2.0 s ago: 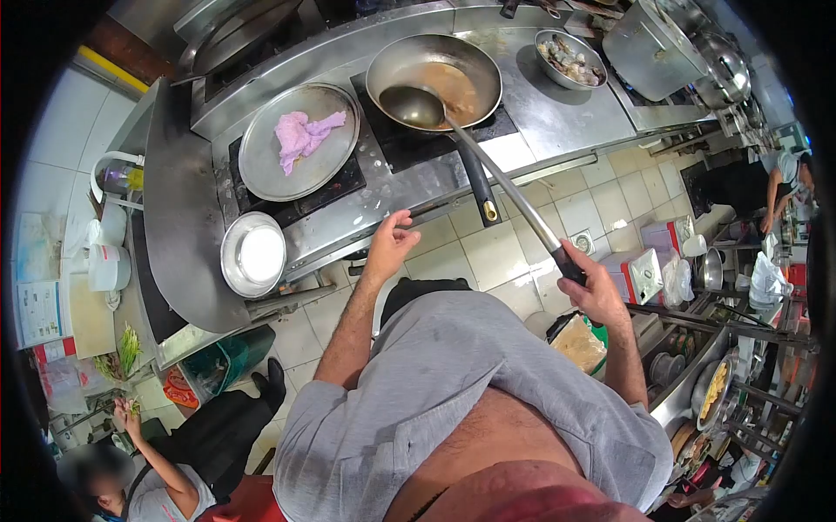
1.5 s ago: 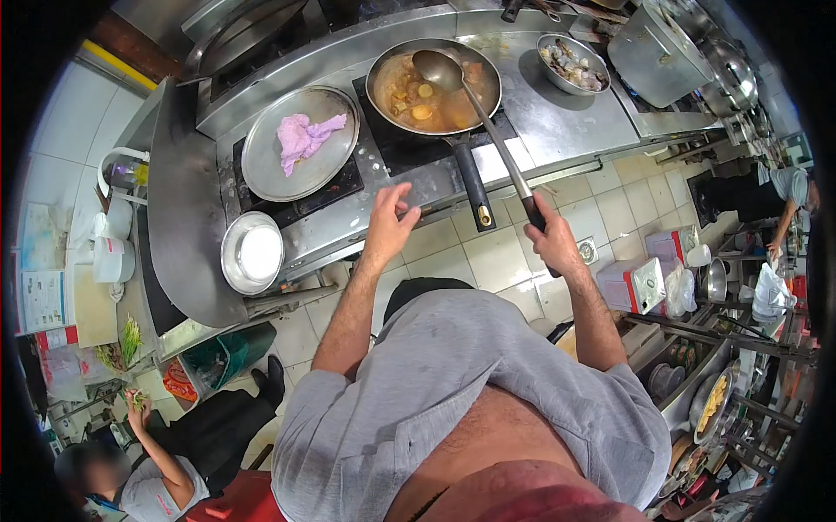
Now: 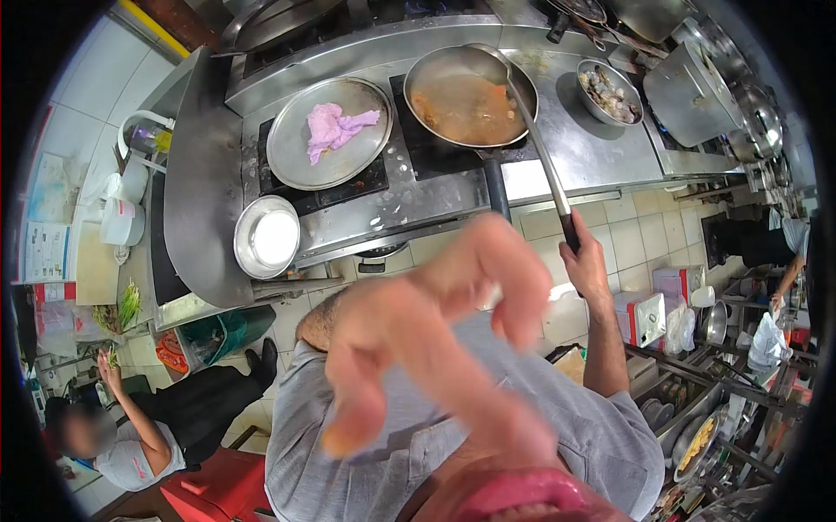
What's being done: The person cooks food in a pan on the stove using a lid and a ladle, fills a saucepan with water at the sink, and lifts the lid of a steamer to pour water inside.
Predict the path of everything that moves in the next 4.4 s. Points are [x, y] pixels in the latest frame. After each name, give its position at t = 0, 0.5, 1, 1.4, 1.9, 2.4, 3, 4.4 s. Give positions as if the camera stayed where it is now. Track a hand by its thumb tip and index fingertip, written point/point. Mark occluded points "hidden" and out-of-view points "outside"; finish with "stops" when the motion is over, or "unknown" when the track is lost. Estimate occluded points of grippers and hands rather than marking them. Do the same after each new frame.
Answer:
long steel ladle with black handle: [533, 130] [508, 144] [547, 147] [528, 161] [573, 128] [558, 127] [566, 139] [566, 139]
left hand: [340, 431]/[512, 419] [401, 271]/[401, 258] [373, 288]/[372, 286] [366, 302]/[365, 300] [364, 324]/[358, 322] [353, 379]/[348, 378] [302, 409]/[301, 407] [117, 353]/[120, 342]
right hand: [563, 248]/[571, 213] [568, 238]/[560, 204] [577, 257]/[584, 223] [586, 293]/[592, 255] [597, 231]/[605, 200] [573, 202]/[581, 179] [201, 222]/[197, 186] [183, 128]/[186, 132]

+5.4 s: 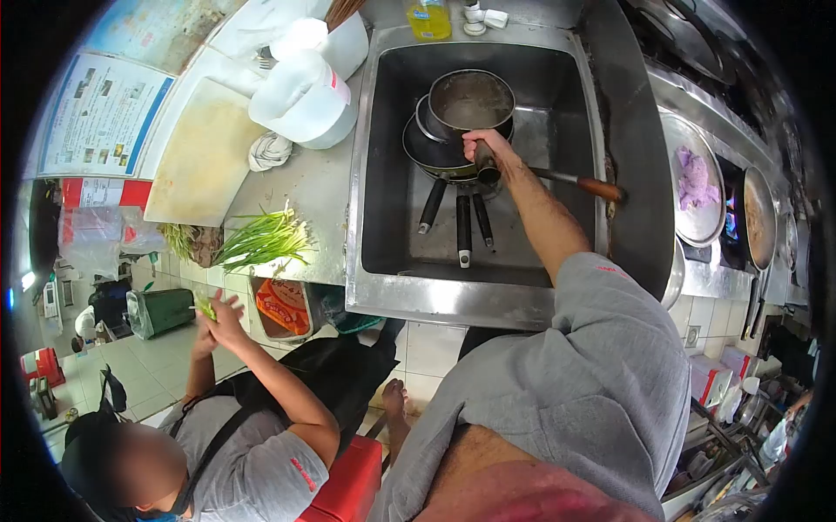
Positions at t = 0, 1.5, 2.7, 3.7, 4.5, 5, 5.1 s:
metal saucepan with tubular handle: [472, 104] [690, 450] [784, 413] hidden hidden hidden hidden
left hand: [362, 362]/[365, 361] [532, 375]/[530, 371] [796, 376]/[798, 371] unknown
right hand: [465, 133]/[471, 136] [662, 502]/[661, 502] [779, 428]/[779, 424] unknown

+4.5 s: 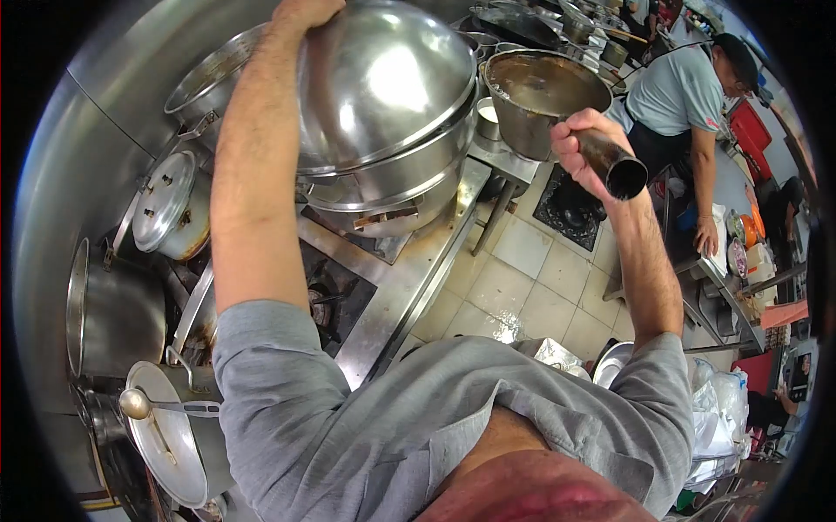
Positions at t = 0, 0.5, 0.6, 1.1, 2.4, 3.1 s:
metal saucepan with tubular handle: [546, 104] [503, 64] [496, 61] [490, 57] [563, 165] [428, 371]
domed steel steamer lid: [381, 81] [323, 85] [323, 85] [313, 92] [379, 80] [273, 380]
left hand: outside/[332, 2] [236, 2]/[235, 6] [229, 4]/[229, 8] [229, 4]/[231, 9] [351, 4]/[341, 2] [299, 479]/[259, 453]
right hand: [574, 119]/[572, 129] [506, 69]/[509, 80] [496, 69]/[498, 79] [461, 84]/[466, 90] [557, 201]/[552, 204] [446, 369]/[451, 371]

